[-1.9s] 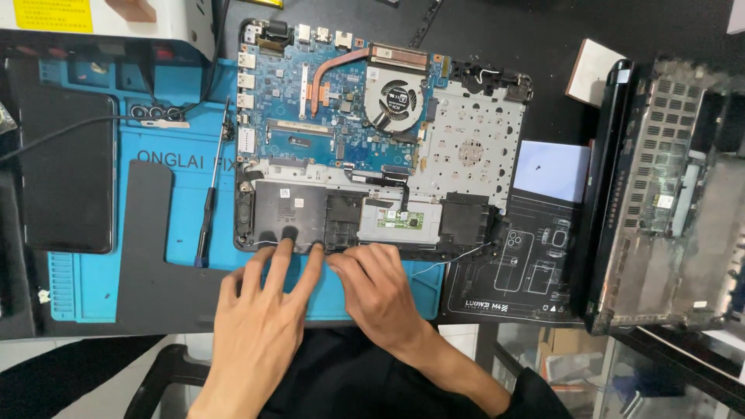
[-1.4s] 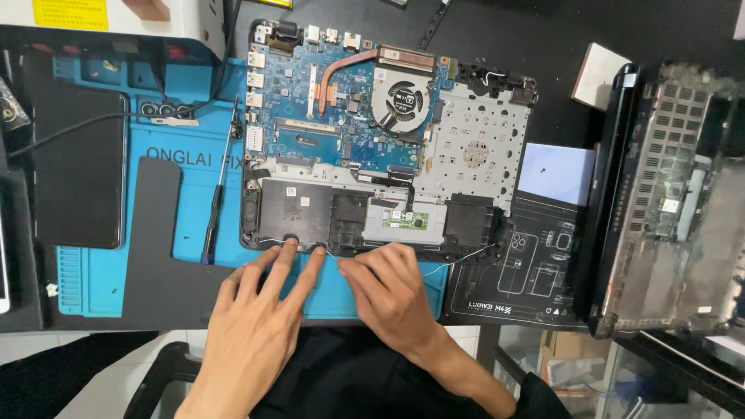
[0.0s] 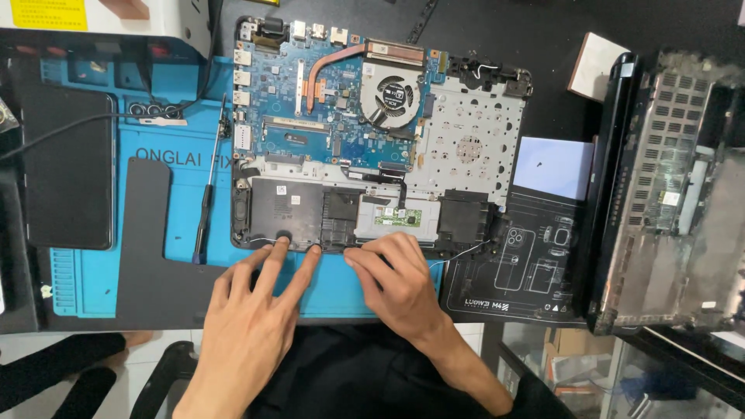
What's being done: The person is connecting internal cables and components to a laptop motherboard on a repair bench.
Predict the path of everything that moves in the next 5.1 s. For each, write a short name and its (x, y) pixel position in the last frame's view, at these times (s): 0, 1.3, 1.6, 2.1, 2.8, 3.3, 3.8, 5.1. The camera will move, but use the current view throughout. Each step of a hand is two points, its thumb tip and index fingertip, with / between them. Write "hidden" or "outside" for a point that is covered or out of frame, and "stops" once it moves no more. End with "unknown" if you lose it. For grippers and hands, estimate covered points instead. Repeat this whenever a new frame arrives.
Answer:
thin white speaker wire: (349, 255) (363, 258) (363, 267) (364, 253) (367, 249) (367, 249) (366, 250) (372, 256)
left hand: (289, 305)/(316, 243) (292, 302)/(314, 245) (291, 300)/(315, 244) (292, 301)/(317, 240) (297, 300)/(339, 239) (328, 298)/(334, 247) (325, 306)/(345, 247) (318, 305)/(357, 251)
right hand: (352, 262)/(351, 252) (372, 266)/(373, 259) (372, 270)/(374, 267) (374, 262)/(375, 254) (378, 257)/(379, 250) (383, 260)/(381, 248) (386, 276)/(372, 252) (387, 271)/(387, 260)

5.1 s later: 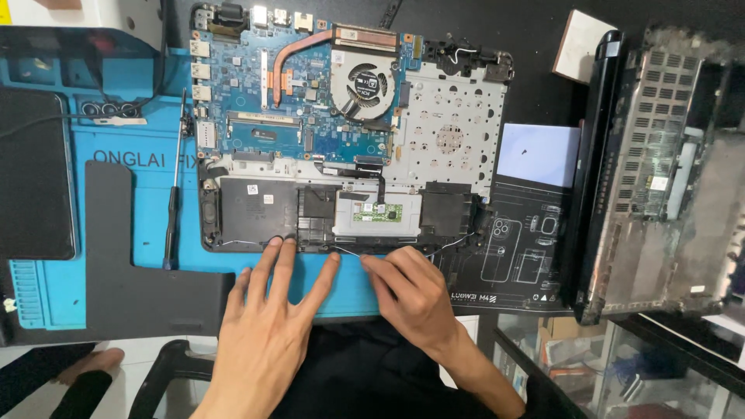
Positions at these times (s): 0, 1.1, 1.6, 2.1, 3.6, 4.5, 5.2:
thin white speaker wire: (353, 255) (361, 251) stops
left hand: (299, 308)/(336, 250) (321, 309)/(349, 252) (334, 303)/(355, 249) (351, 300)/(369, 251) (386, 302)/(396, 254) (391, 302)/(400, 256) (402, 299)/(404, 253)
right hand: (370, 269)/(368, 259) (387, 262)/(389, 253) (398, 259)/(403, 251) (410, 260)/(414, 251) (455, 253)/(464, 250) (457, 254)/(471, 251) (447, 256)/(467, 258)

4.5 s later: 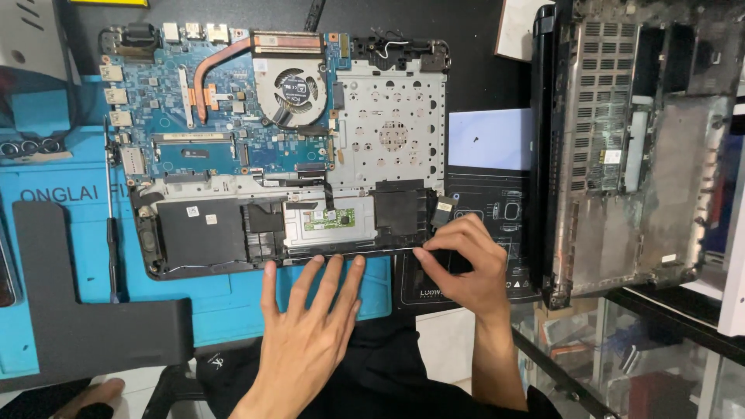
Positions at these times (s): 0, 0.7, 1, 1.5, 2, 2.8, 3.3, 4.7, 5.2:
small black laptop speaker: (442, 212) (440, 214) (441, 214) (437, 224) (442, 228) (450, 234) (460, 230) (460, 233) (460, 237)
left hand: (355, 304)/(356, 257) (366, 301)/(360, 254) (370, 303)/(374, 254) (374, 302)/(371, 255) (371, 305)/(371, 256) (373, 304)/(390, 254) (370, 304)/(393, 254) (393, 300)/(408, 256) (392, 299)/(414, 254)
right hand: (417, 248)/(429, 244) (407, 251)/(426, 251) (405, 248)/(427, 251) (396, 252)/(418, 260) (396, 249)/(420, 262) (412, 263)/(421, 262) (424, 257)/(430, 251) (452, 243)/(459, 221) (458, 251)/(465, 242)

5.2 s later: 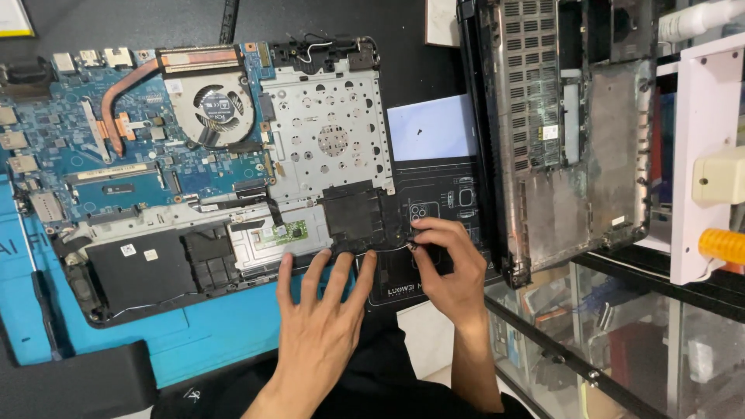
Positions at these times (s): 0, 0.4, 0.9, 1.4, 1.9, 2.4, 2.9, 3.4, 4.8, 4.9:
small black laptop speaker: (414, 232) (420, 227) (416, 228) (414, 225) (407, 212) (401, 211) (395, 210) stops
right hand: (415, 245)/(419, 236) (417, 242)/(426, 237) (415, 239)/(428, 227) (414, 238)/(428, 220) (411, 224)/(418, 201) (408, 216)/(411, 194) (402, 212)/(406, 190) (401, 211)/(402, 193) (391, 212)/(393, 192) (399, 211)/(394, 191)

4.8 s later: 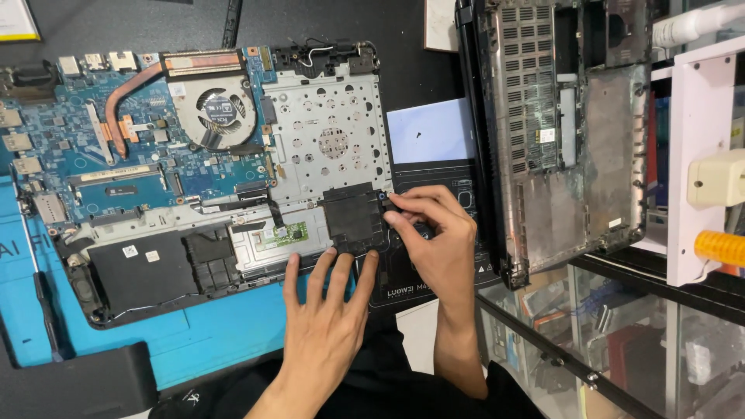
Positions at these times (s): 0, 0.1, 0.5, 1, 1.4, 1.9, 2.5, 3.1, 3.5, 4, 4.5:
open laptop chassis with blue motherboard: (213, 163) (213, 163) (213, 163) (213, 163) (213, 163) (213, 163) (213, 163) (224, 184) (212, 186) (222, 184) (208, 178)
small black laptop speaker: (390, 208) (392, 211) (392, 211) (393, 208) (391, 206) (390, 206) (389, 206) (393, 212) (389, 216) (383, 222) (393, 240)
left hand: (361, 303)/(371, 256) (360, 303)/(371, 256) (360, 303)/(371, 256) (361, 304)/(371, 255) (358, 304)/(368, 255) (354, 312)/(362, 260) (147, 280)/(75, 251) (92, 286)/(21, 265) (100, 287)/(21, 263) (92, 296)/(25, 272) (55, 296)/outside
right hand: (392, 213)/(395, 193) (400, 212)/(396, 193) (401, 214)/(399, 192) (391, 214)/(402, 190) (388, 214)/(398, 190) (386, 212)/(398, 191) (387, 218)/(402, 170) (389, 219)/(400, 159) (375, 204)/(397, 142) (389, 188)/(414, 143) (399, 181)/(427, 134)

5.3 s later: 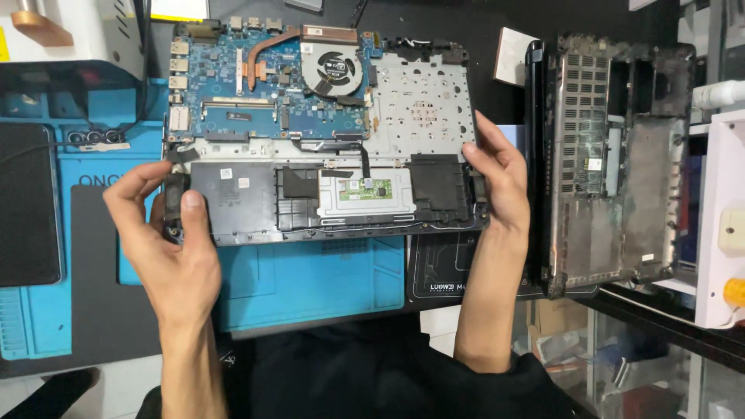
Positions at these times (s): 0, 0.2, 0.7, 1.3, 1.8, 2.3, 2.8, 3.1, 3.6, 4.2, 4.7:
open laptop chassis with blue motherboard: (326, 133) (324, 132) (316, 134) stops
thin white speaker wire: (340, 229) (336, 228) (327, 231) (326, 231) (323, 231) (326, 233) (322, 238) (319, 241) (319, 242) (326, 239) (316, 242)
small black laptop speaker: (480, 190) (473, 189) (462, 189) (466, 188) (465, 186) (462, 187) (457, 191) stops
left hand: (194, 193)/(166, 174) (197, 186)/(164, 168) (191, 189)/(169, 160) (185, 191)/(156, 158) (181, 190)/(150, 157) (198, 196)/(164, 159) (210, 213)/(169, 176) (207, 214)/(166, 177) (206, 216)/(166, 180) (210, 217)/(175, 182) (208, 218)/(177, 186)
right hand: (466, 147)/(469, 109) (457, 149)/(465, 115) (401, 250)/(407, 248) (401, 237)/(401, 238) (395, 238)/(404, 246) (401, 263)/(404, 259) (468, 180)/(470, 176) (473, 205)/(478, 197) (466, 215)/(476, 210) (464, 216)/(473, 209) (472, 216)/(482, 201)

